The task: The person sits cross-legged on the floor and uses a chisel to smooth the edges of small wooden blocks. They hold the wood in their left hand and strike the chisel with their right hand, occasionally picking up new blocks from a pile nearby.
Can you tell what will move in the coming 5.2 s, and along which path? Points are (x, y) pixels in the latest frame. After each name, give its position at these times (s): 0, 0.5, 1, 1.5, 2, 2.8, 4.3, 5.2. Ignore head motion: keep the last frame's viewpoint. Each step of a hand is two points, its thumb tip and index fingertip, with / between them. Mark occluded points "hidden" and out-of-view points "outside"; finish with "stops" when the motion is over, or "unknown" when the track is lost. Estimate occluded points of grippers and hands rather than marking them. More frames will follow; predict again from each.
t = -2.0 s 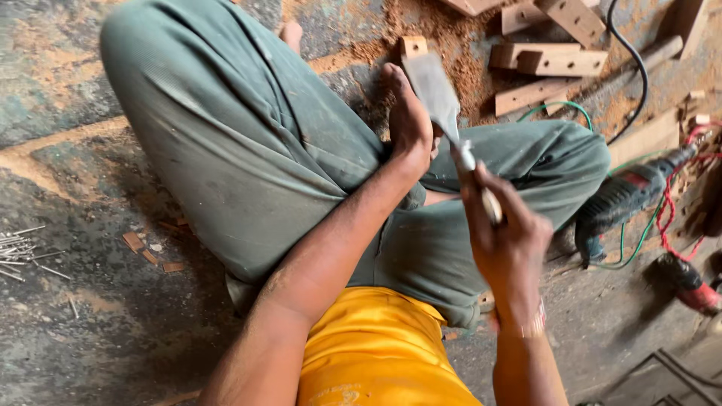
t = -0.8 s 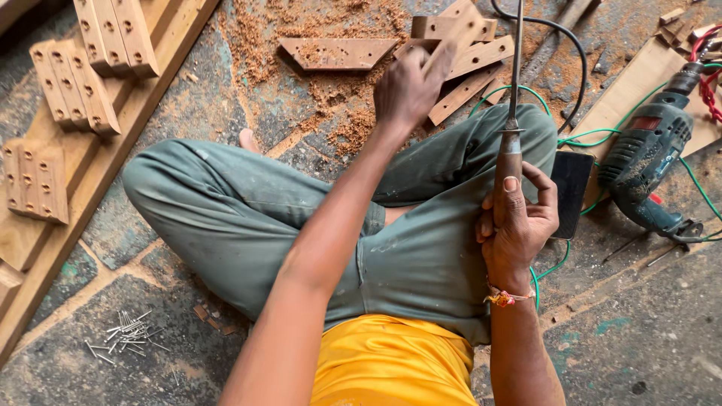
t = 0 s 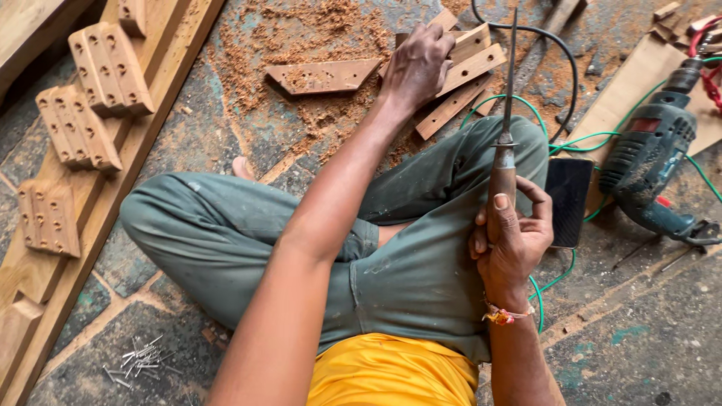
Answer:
wide chisel with wooden handle: (504, 143) (504, 149) (503, 150) (402, 202) (400, 199) (382, 208) (367, 173) (398, 158)
small wooden block with drilled holes: (460, 46) (456, 55) (447, 68) (359, 150) (365, 153) (369, 151) (363, 150) (355, 148)
left hand: (445, 47)/(453, 40) (451, 65)/(435, 50) (430, 83)/(426, 84) (375, 170)/(376, 164) (384, 174)/(387, 177) (384, 185)/(378, 169) (385, 167)/(385, 164) (359, 155)/(372, 158)
right hand: (503, 197)/(516, 180) (501, 203)/(514, 186) (497, 203)/(514, 187) (427, 242)/(432, 216) (421, 232)/(422, 207) (393, 242)/(397, 220) (379, 203)/(385, 184) (413, 189)/(425, 166)

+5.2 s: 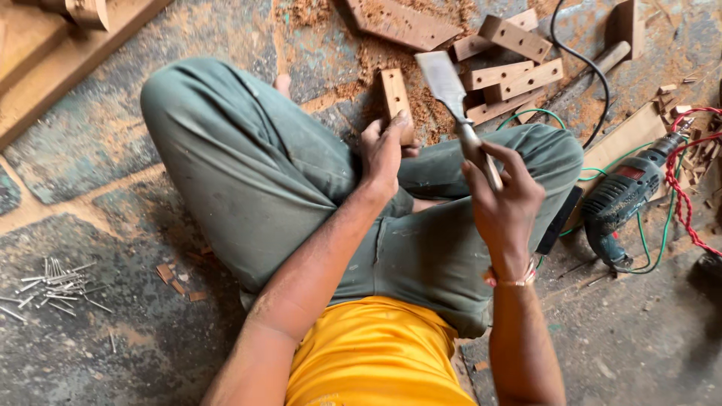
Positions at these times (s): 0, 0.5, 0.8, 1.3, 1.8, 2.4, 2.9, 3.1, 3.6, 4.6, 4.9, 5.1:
wide chisel with wooden handle: (465, 126) (546, 157) (543, 136) (533, 131) (482, 158) (445, 162) (442, 175) (432, 152) (437, 151) (438, 151) (444, 168) (449, 166)
small wooden block with drilled holes: (397, 104) (454, 43) outside outside (404, 97) (406, 89) (405, 103) (408, 106) stops
left hand: (402, 112)/(408, 120) (471, 47)/(452, 9) outside outside (402, 127)/(401, 110) (395, 105)/(426, 110) (392, 119)/(427, 127) (395, 124)/(423, 131) (397, 122)/(425, 132) (397, 127)/(423, 138) (396, 126)/(426, 134) (400, 123)/(429, 134)
right hand: (470, 162)/(489, 143) (536, 182)/(546, 176) (531, 176)/(542, 171) (522, 175)/(537, 167) (491, 205)/(505, 180) (459, 203)/(468, 184) (455, 209)/(457, 189) (443, 186)/(446, 167) (448, 185)/(452, 167) (443, 168)/(448, 155) (449, 180)/(456, 164) (456, 191)/(464, 174)

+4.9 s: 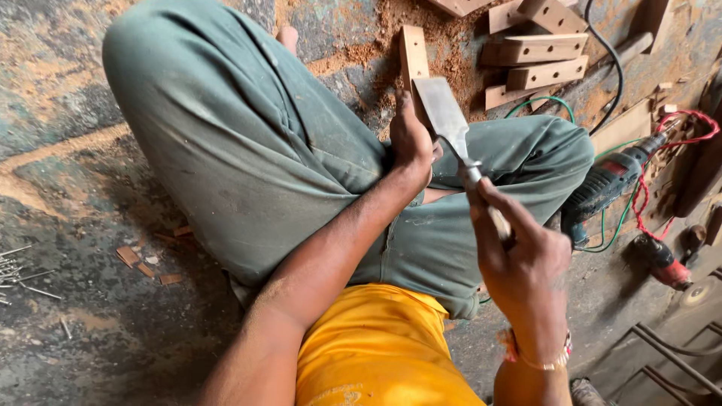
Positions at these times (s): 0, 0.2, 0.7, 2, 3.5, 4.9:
wide chisel with wooden handle: (469, 168) (472, 164) (467, 124) (473, 147) (465, 150) (474, 164)
left hand: (398, 93)/(426, 104) (403, 90)/(429, 104) (396, 90)/(422, 104) (394, 62)/(407, 48) (408, 90)/(419, 106) (384, 66)/(385, 71)
right hand: (474, 182)/(482, 165) (478, 193)/(486, 174) (473, 157)/(478, 145) (484, 185)/(486, 167) (466, 170)/(471, 157) (479, 194)/(486, 177)

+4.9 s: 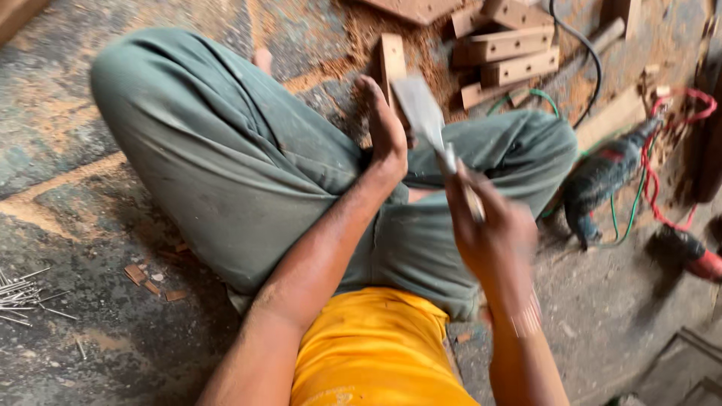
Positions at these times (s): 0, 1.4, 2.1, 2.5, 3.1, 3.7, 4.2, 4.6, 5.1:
wide chisel with wooden handle: (447, 158) (440, 139) (448, 126) (452, 149) (447, 188) (448, 180) (471, 177) (463, 165) (441, 156)
small wooden block with drilled holes: (394, 79) (392, 82) (393, 83) (387, 80) (382, 75) (386, 71) (377, 70) (366, 74) (389, 84)
left hand: (363, 82)/(369, 87) (361, 78)/(372, 83) (365, 75)/(378, 81) (347, 85)/(341, 88) (341, 78)/(343, 82) (343, 67)/(349, 67) (369, 73)/(386, 94) (360, 95)/(371, 98) (364, 80)/(404, 95)
right hand: (455, 187)/(461, 169) (444, 153)/(451, 148) (452, 158)/(453, 153) (448, 167)/(451, 154) (452, 224)/(459, 202) (450, 210)/(457, 194) (481, 215)/(491, 196) (473, 204)/(485, 186) (453, 191)/(463, 175)

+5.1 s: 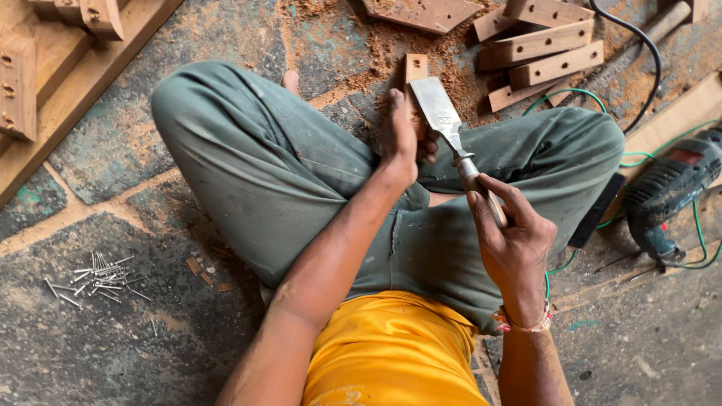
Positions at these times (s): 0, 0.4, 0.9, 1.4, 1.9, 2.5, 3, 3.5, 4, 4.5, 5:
wide chisel with wooden handle: (464, 161) (467, 182) (463, 178) (452, 141) (440, 122) (447, 121) (476, 207) (478, 212) (471, 210) (475, 195) (500, 159)
left hand: (390, 91)/(433, 103) (392, 98)/(436, 107) (385, 96)/(441, 108) (388, 98)/(426, 95) (394, 97)/(446, 131) (387, 93)/(437, 122) (387, 95)/(387, 91) (391, 89)/(387, 82) (391, 92)/(389, 87) (391, 101)/(388, 98) (432, 93)/(394, 82)
right hand: (477, 197)/(488, 180) (476, 211)/(483, 190) (464, 195)/(472, 177) (460, 173)/(466, 160) (450, 161)/(456, 147) (456, 159)/(464, 145) (490, 248)/(498, 224) (489, 256)/(498, 235) (479, 238)/(488, 217) (483, 236)/(493, 214) (506, 198)/(522, 178)

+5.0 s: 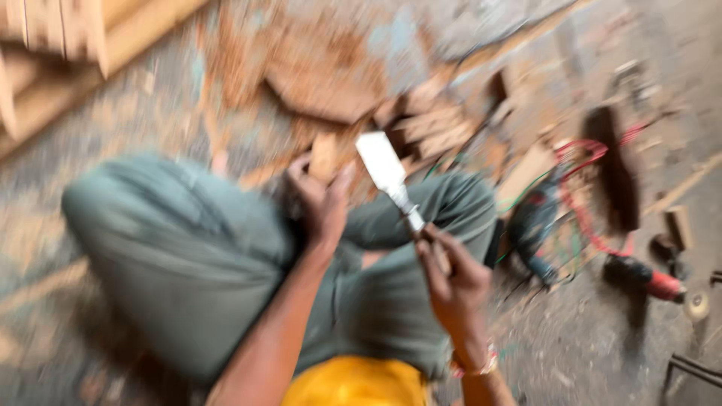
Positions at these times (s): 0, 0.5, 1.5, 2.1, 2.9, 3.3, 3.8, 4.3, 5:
wide chisel with wooden handle: (413, 214) (417, 227) (381, 221) (374, 210) (371, 195) (374, 215) (425, 174) (425, 168) (416, 162)
small wooden block with drilled holes: (324, 160) (324, 161) (341, 171) (342, 166) (344, 166) (342, 164) (359, 149) (386, 232) (379, 211)
left hand: (348, 165)/(314, 157) (298, 141)/(320, 138) (327, 171)/(364, 190) (330, 170)/(363, 189) (327, 168)/(358, 191) (323, 169)/(358, 185) (378, 175)/(367, 162) (404, 237)/(403, 202) (381, 203)/(381, 180)
right hand: (424, 246)/(432, 228) (432, 262)/(439, 241) (394, 252)/(397, 237) (381, 227)/(385, 220) (382, 222)/(387, 216) (377, 225)/(383, 217) (426, 223)/(427, 202) (401, 243)/(426, 191) (402, 217)/(417, 186)

